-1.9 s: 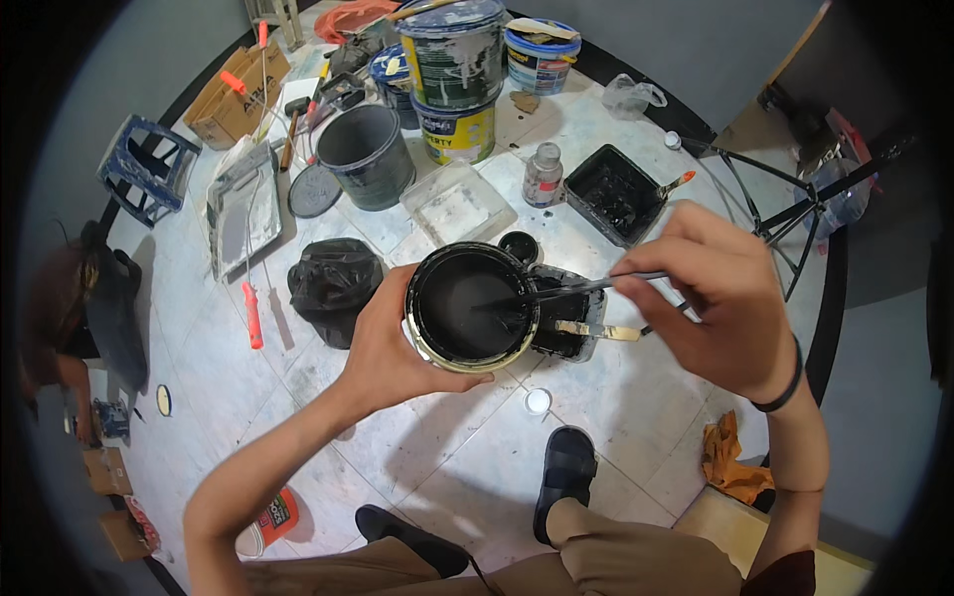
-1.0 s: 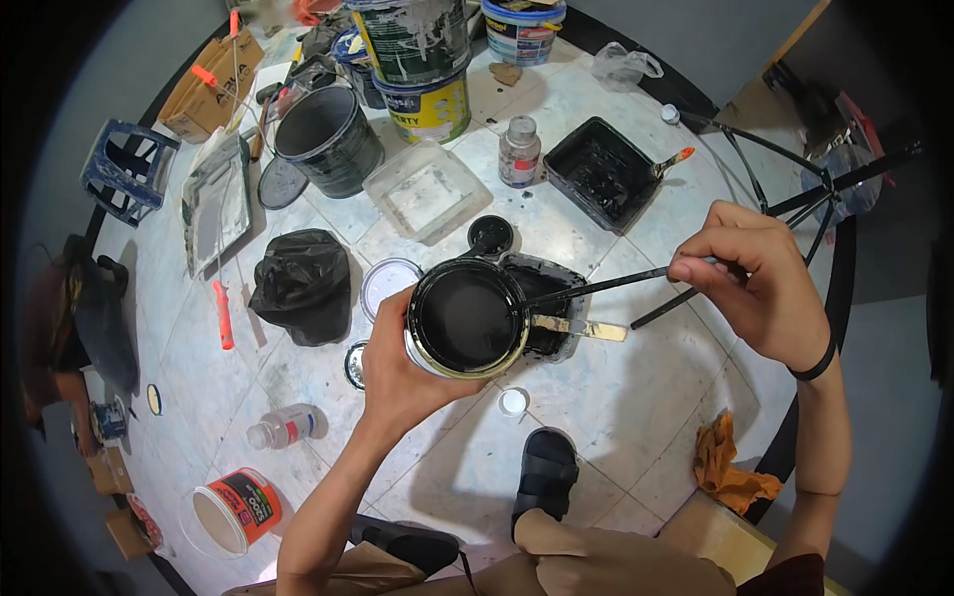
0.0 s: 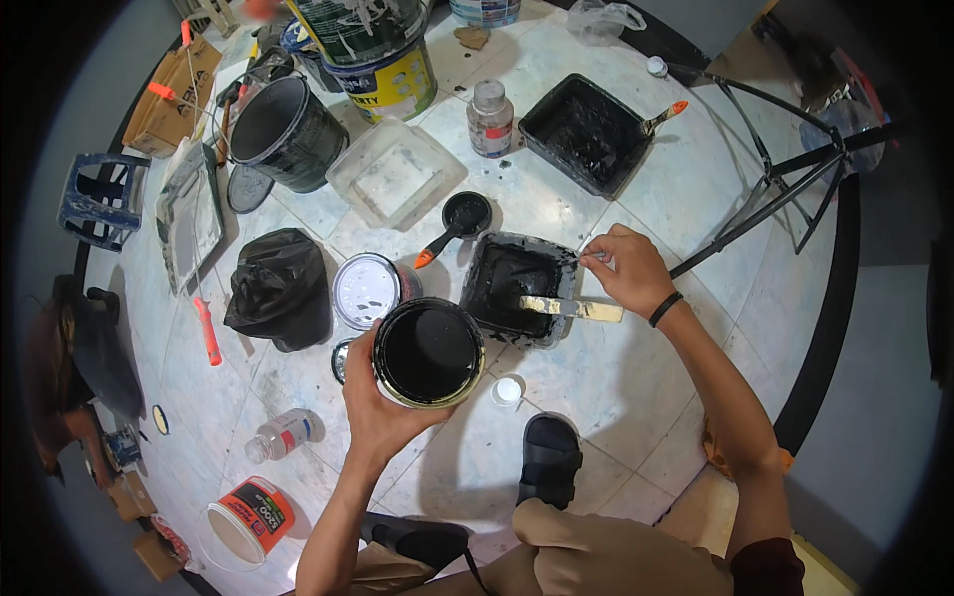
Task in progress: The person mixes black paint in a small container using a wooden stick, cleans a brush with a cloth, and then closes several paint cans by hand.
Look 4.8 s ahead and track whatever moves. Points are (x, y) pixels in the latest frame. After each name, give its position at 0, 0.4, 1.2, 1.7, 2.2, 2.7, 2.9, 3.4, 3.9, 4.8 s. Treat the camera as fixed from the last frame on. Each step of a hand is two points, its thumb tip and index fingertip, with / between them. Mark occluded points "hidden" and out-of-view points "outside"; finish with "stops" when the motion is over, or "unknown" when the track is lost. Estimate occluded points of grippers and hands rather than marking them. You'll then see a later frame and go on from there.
open red and blue can of black paint: (428, 353) (445, 353) (455, 339) (461, 390) (467, 432) (401, 402) (368, 407) (337, 375) (402, 450) (425, 355)
narrow paintbrush with cream handle: (560, 307) (560, 307) (572, 307) (582, 313) (582, 313) (582, 313) (582, 313) (582, 313) (582, 313) (563, 309)
left hand: (453, 395)/(390, 333) (470, 396)/(406, 334) (476, 384)/(416, 315) (488, 422)/(432, 340) (457, 410)/(436, 337) (485, 453)/(442, 376) (439, 469)/(386, 382) (399, 432)/(328, 355) (364, 418)/(342, 361) (461, 384)/(374, 325)
right hand: (587, 262)/(592, 260) (596, 271)/(604, 242) (601, 318)/(603, 312) (547, 423)/(554, 324) (500, 460)/(497, 337) (418, 451)/(489, 321) (398, 462)/(459, 342) (448, 426)/(500, 307) (567, 361)/(529, 286) (581, 326)/(588, 297)

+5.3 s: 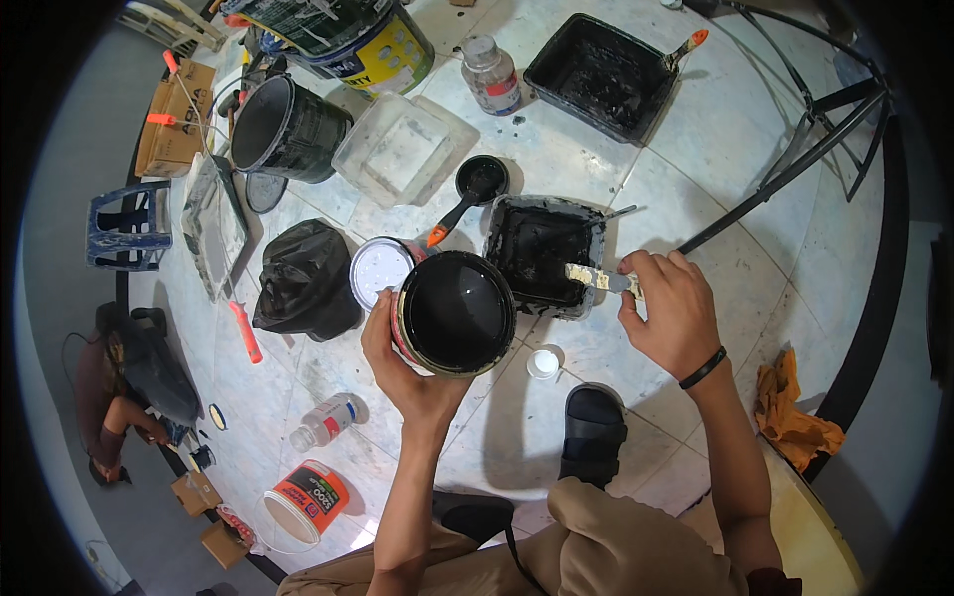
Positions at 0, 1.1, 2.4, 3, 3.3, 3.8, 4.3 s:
open red and blue can of black paint: (453, 314) (463, 301) (459, 301) (461, 297) stops
narrow paintbrush with cream handle: (599, 279) (611, 265) (632, 261) (639, 255) (639, 251) (644, 244) (647, 240)
left hand: (480, 339)/(387, 299) (479, 333)/(403, 280) (471, 334)/(397, 281) (472, 331)/(399, 278) (473, 330)/(400, 277) stops
right hand: (635, 295)/(632, 273) (643, 283)/(644, 261) (661, 282)/(663, 260) (668, 277)/(670, 254) (670, 275)/(674, 252) (674, 270)/(680, 249) (677, 268)/(683, 246)

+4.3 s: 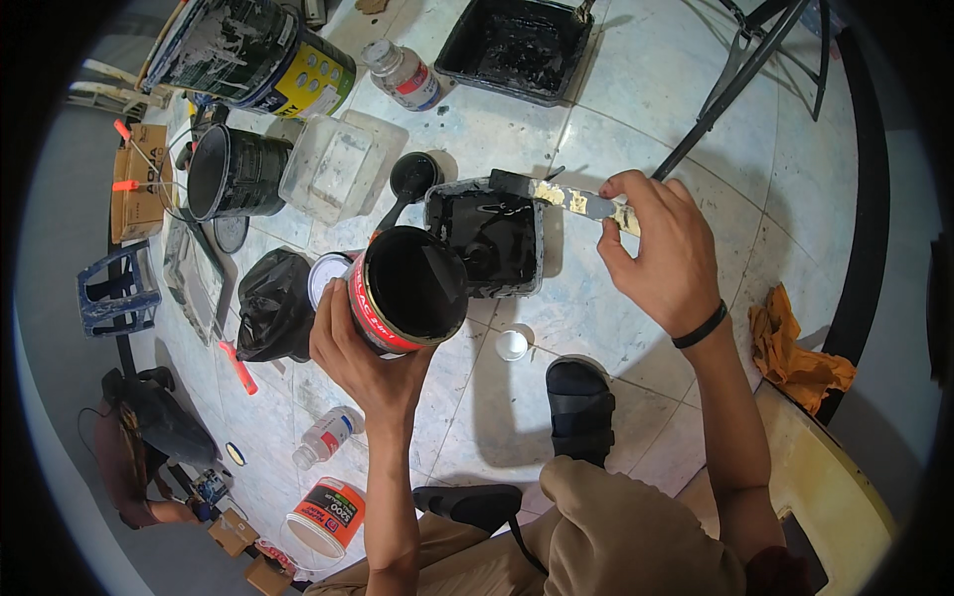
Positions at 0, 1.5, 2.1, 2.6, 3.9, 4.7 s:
open red and blue can of black paint: (408, 291) (415, 289) (425, 297) (374, 326) (349, 322) (351, 340)
narrow paintbrush with cream handle: (569, 198) (551, 301) (531, 273) (524, 268) (521, 278) (521, 278)
wide paintbrush with orange-tipped handle: (584, 12) (584, 12) (584, 12) (584, 12) (554, 8) (519, 4)
left hand: (434, 319)/(339, 283) (443, 317)/(347, 286) (453, 322)/(359, 292) (443, 347)/(340, 304) (407, 360)/(357, 320) (413, 376)/(367, 337)
right hand: (617, 221)/(618, 196) (578, 317)/(595, 311) (568, 293)/(583, 286) (556, 285)/(568, 269) outside/(572, 9) outside/(531, 8)

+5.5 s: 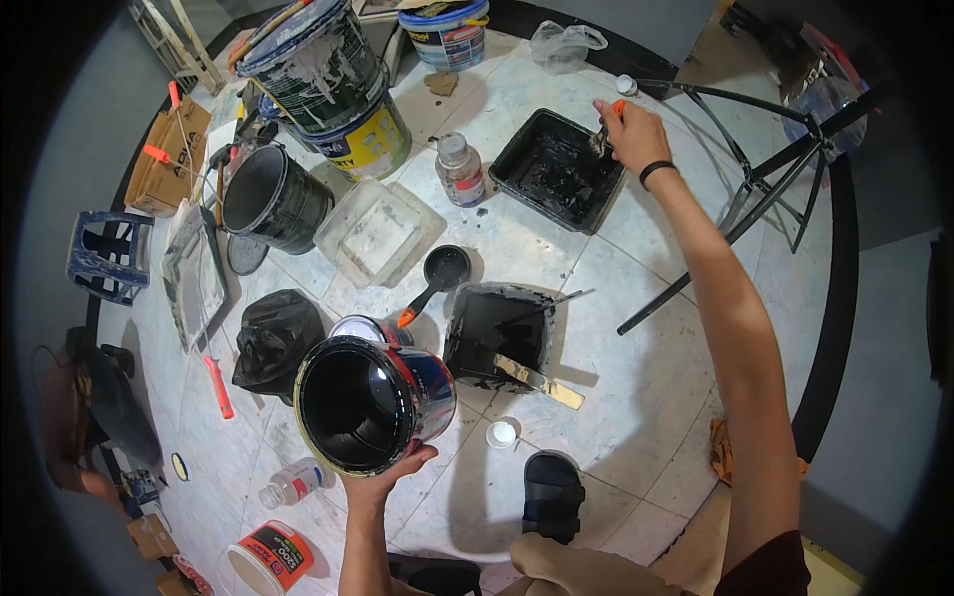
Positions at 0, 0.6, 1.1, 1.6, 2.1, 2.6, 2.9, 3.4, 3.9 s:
open red and blue can of black paint: (373, 402) (373, 401) (383, 386) (393, 380) (398, 374) (394, 369) (388, 364) (380, 358) (381, 386)
wide paintbrush with orange-tipped handle: (601, 139) (582, 155) (603, 268) (575, 341) (557, 340) (534, 343) (528, 354) (537, 366) (515, 346)
left hand: (430, 452)/(384, 398) (430, 451)/(380, 398) (440, 432)/(350, 361) (455, 427)/(355, 340) (458, 421)/(354, 345) (459, 410)/(362, 329) (458, 402)/(354, 325) (447, 393)/(346, 331) (425, 455)/(361, 360)
right hand: (594, 107)/(609, 130) (573, 123)/(587, 138) (705, 257)/(651, 262) (671, 336)/(615, 332) (659, 339)/(603, 335) (630, 350)/(577, 341) (624, 357)/(571, 349) (622, 357)/(571, 364) (619, 335)/(560, 343)

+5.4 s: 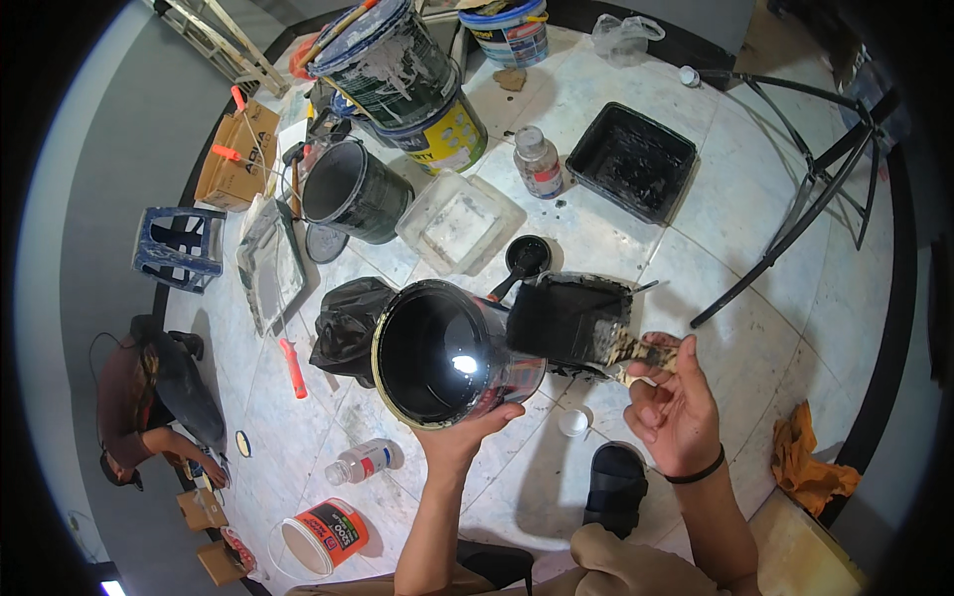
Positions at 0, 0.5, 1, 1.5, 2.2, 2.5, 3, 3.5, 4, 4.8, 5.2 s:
open red and blue can of black paint: (456, 355) (473, 366) (496, 370) (488, 362) (501, 349) (482, 350) (428, 374) (390, 392) (432, 422) (463, 418) (445, 414)
wide paintbrush with orange-tipped handle: (608, 341) (635, 301) (629, 284) (643, 314) (686, 329) (698, 297) (650, 316) (619, 318) (637, 320) (643, 313) (643, 307)
left hand: (514, 406)/(432, 339) (529, 422)/(441, 351) (548, 422)/(451, 335) (543, 406)/(443, 328) (561, 390)/(458, 322) (542, 400)/(456, 328) (465, 431)/(406, 356) (463, 445)/(425, 399) (518, 444)/(436, 405) (530, 433)/(456, 400) (497, 470)/(413, 431)
right hand: (694, 337)/(644, 341) (751, 297)/(691, 296) (759, 271)/(699, 262) (749, 333)/(717, 305) (781, 260)/(746, 296) (787, 266)/(744, 285) (695, 305)/(676, 307) (642, 305)/(638, 306) (688, 287)/(668, 305) (695, 284)/(676, 298) (703, 283)/(680, 294)

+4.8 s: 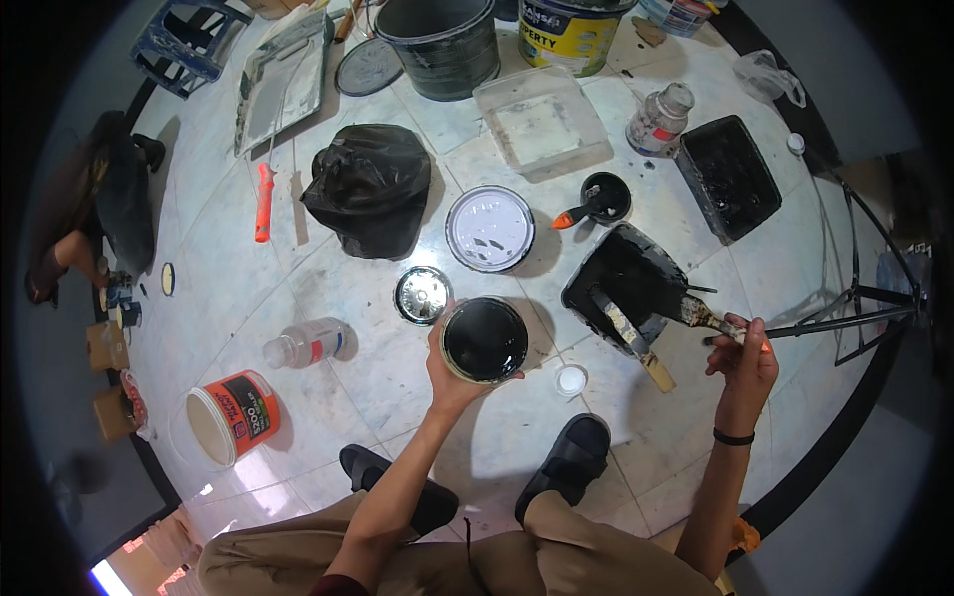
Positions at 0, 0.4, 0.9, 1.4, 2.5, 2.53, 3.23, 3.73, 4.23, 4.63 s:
thin paint-coated stirring stick: (689, 288) (689, 288) (689, 288) hidden (607, 266) (608, 267) (604, 285) (609, 296) (611, 309) (616, 307)
wide paintbrush with orange-tipped handle: (698, 313) (709, 310) (752, 356) (725, 382) (672, 324) (675, 326) (668, 320) (673, 318) (690, 315) (672, 317)
left hand: (521, 375)/(453, 308) (474, 404)/(397, 329) (689, 256)/(694, 243) (694, 279)/(695, 268) (577, 243)/(569, 240) (574, 243)/(567, 240) (567, 280)/(563, 265) (573, 307)/(584, 292) (559, 325)/(576, 314) (562, 317)/(578, 309)
right hand: (759, 318)/(728, 316) (775, 324)/(741, 317) (812, 394)/(780, 378) (781, 416)/(750, 400) (719, 341)/(692, 332) (720, 341)/(693, 332) (728, 337)/(693, 331) (741, 338)/(704, 331) (743, 332)/(714, 326) (738, 334)/(703, 328)

